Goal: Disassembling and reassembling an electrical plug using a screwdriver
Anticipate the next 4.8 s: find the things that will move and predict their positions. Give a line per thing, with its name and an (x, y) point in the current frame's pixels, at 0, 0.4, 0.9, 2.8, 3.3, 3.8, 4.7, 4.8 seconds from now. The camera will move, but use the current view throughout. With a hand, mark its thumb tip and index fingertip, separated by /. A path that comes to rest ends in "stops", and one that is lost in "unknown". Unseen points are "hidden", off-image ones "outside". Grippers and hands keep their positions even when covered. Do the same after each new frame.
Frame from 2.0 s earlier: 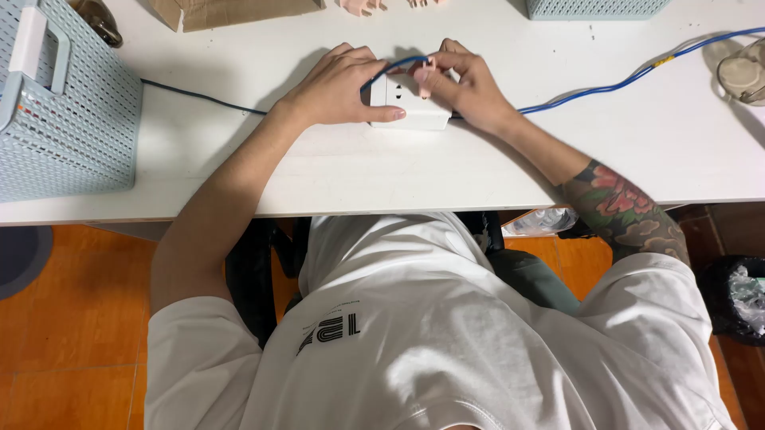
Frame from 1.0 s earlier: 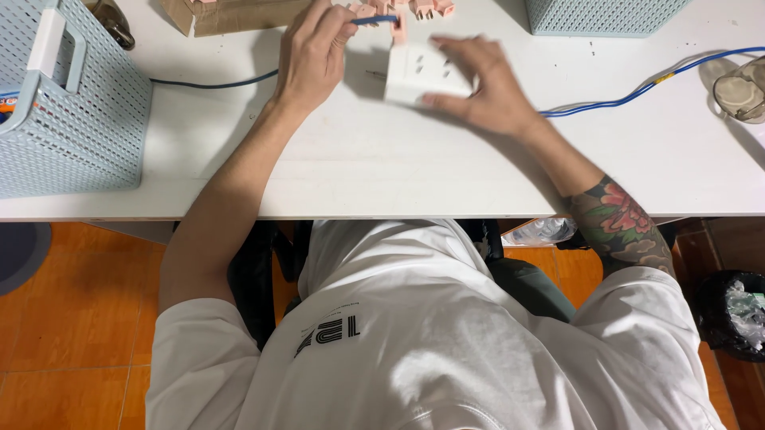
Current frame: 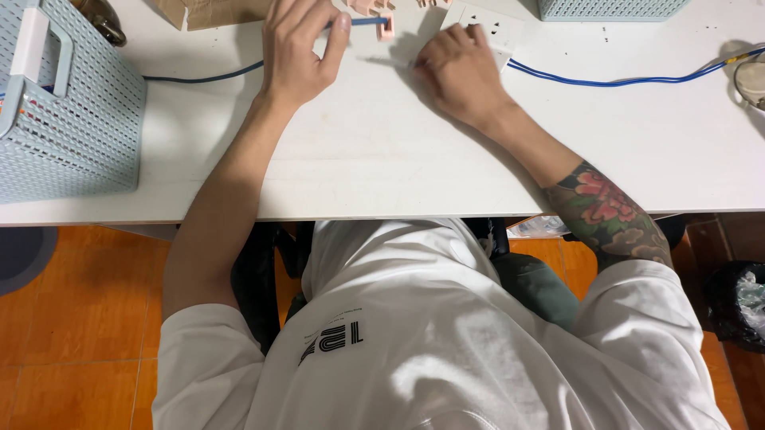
pink electrical plug with blue cord: (386, 26) (406, 37) (419, 55) (408, 91) (407, 85) (411, 103) stops
clear-handled screwdriver: (409, 67) (437, 35) (448, 38) (460, 36) (449, 49) (437, 63) (425, 68) (423, 68)
left hand: (340, 14)/(335, 36) (351, 25)/(349, 48) (363, 36)/(354, 52) (397, 94)/(389, 89) (397, 88)/(391, 84) (408, 109)/(406, 86) (404, 118)/(407, 104) (406, 120)/(408, 111)
right hand: (418, 67)/(424, 64) (418, 40)/(398, 37) (421, 52)/(427, 65) (439, 29)/(441, 27) unknown

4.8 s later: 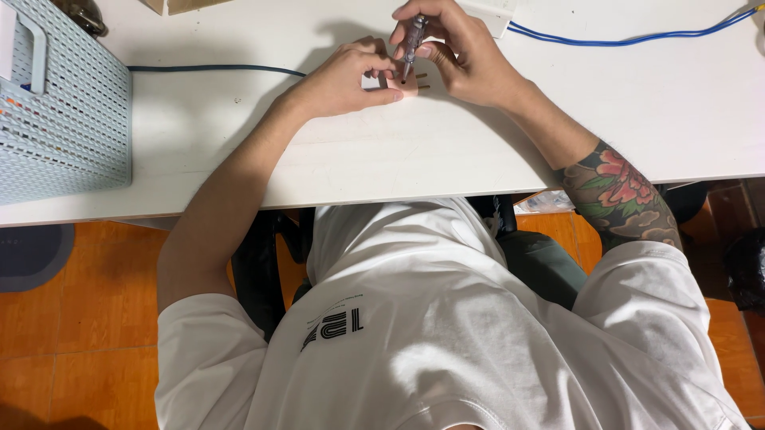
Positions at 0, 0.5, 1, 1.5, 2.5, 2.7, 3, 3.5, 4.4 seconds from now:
right hand: (414, 41)/(401, 17) (386, 41)/(374, 17) (380, 51)/(375, 13) (390, 48)/(388, 21) (408, 40)/(383, 13) (396, 49)/(382, 6) (396, 49)/(380, 13) (409, 38)/(389, 0) (408, 29)/outside

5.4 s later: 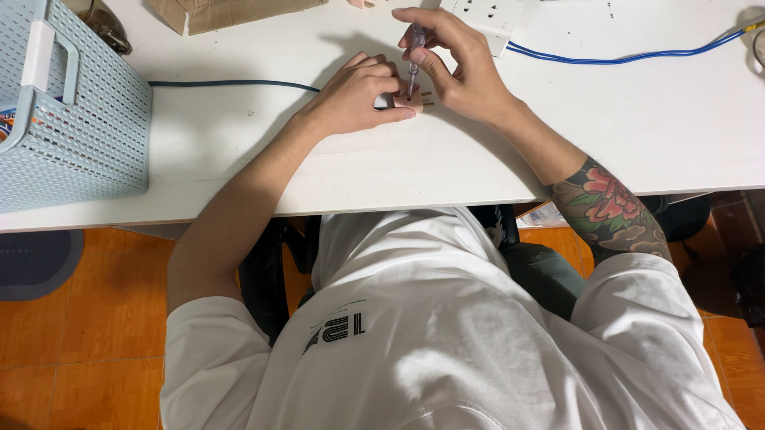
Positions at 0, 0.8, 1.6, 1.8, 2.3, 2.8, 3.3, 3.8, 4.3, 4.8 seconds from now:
left hand: (413, 114)/(402, 104) (411, 115)/(402, 104) (411, 111)/(407, 100) (411, 112)/(403, 98) (406, 104)/(410, 90) (408, 100)/(410, 89) (408, 99)/(396, 91) stops
right hand: (413, 47)/(397, 17) (412, 48)/(401, 14) (405, 62)/(396, 25) (412, 57)/(395, 31) (401, 61)/(396, 28) (416, 47)/(405, 13) (412, 43)/(409, 9) (413, 43)/(408, 9) (410, 46)/(414, 8) (413, 45)/(413, 14)

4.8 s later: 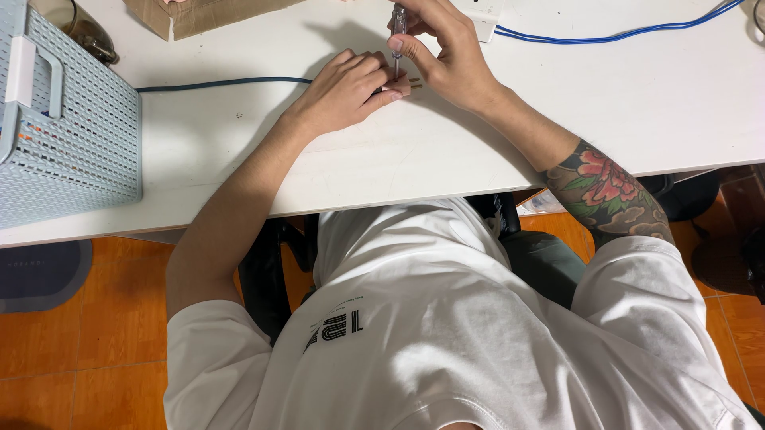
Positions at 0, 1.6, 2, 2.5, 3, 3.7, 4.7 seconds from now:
pink electrical plug with blue cord: (398, 85) (363, 40) (338, 26) (345, 30) (350, 37) (359, 49) (393, 92)
clear-handled screwdriver: (397, 31) (443, 34) (421, 91) (424, 112) (393, 102) (412, 50) (430, 65)
left hand: (395, 93)/(389, 82) (340, 20)/(338, 37) (309, 13)/(309, 36) (314, 22)/(305, 43) unknown
right hand: (393, 34)/(391, 3) (424, 41)/(416, 40) (402, 102)/(388, 101) (400, 126)/(389, 128) (395, 99)/(363, 94) (380, 60)/(380, 21) (402, 83)/(398, 63)

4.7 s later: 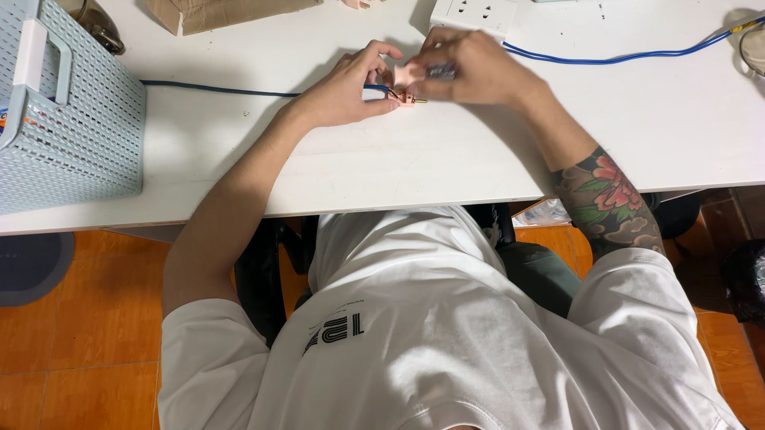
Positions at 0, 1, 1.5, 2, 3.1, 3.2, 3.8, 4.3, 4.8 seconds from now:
clear-handled screwdriver: (441, 73) (454, 24) (435, 41) (436, 34) (424, 43) (423, 42) (422, 45) (420, 55) (420, 52)
pink plug cover: (406, 75) (433, 73) stops
small pink cord clamp: hidden hidden (398, 89) (390, 68) (393, 68) (393, 68) hidden hidden hidden
left hand: (395, 106)/(398, 64) (409, 110)/(410, 99) (410, 103)/(412, 89) (390, 75)/(394, 63) (401, 107)/(399, 99) (402, 108)/(398, 100) (401, 108)/(400, 102) (404, 108)/(405, 97) (403, 107)/(409, 99)
right hand: (413, 89)/(410, 69) (437, 35)/(428, 15) (432, 22)/(437, 33) (438, 13)/(441, 24) (412, 46)/(428, 41) (411, 48)/(429, 42) (411, 41)/(422, 38) (409, 46)/(419, 48) (419, 41)/(412, 44)

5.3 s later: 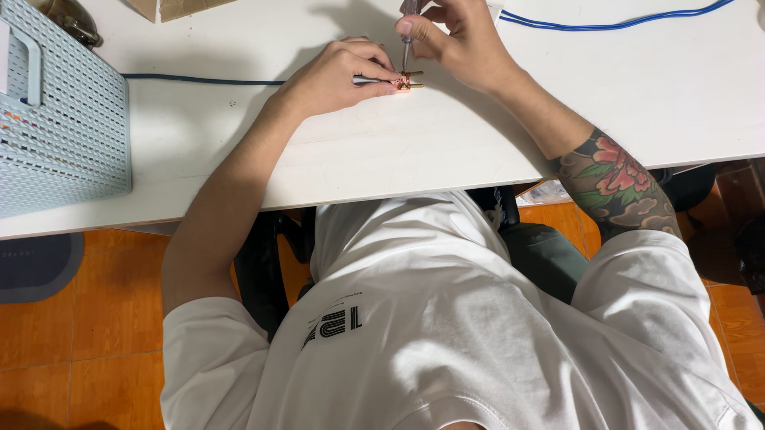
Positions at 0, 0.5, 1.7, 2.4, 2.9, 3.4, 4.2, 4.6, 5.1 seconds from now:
right hand: (398, 24)/(407, 12) (408, 14)/(397, 17) (395, 22)/(409, 14) (406, 17)/(415, 18) (398, 29)/(408, 21) (399, 30)/(407, 28) (412, 14)/(395, 14) (400, 22)/(406, 22) (400, 23)/outside

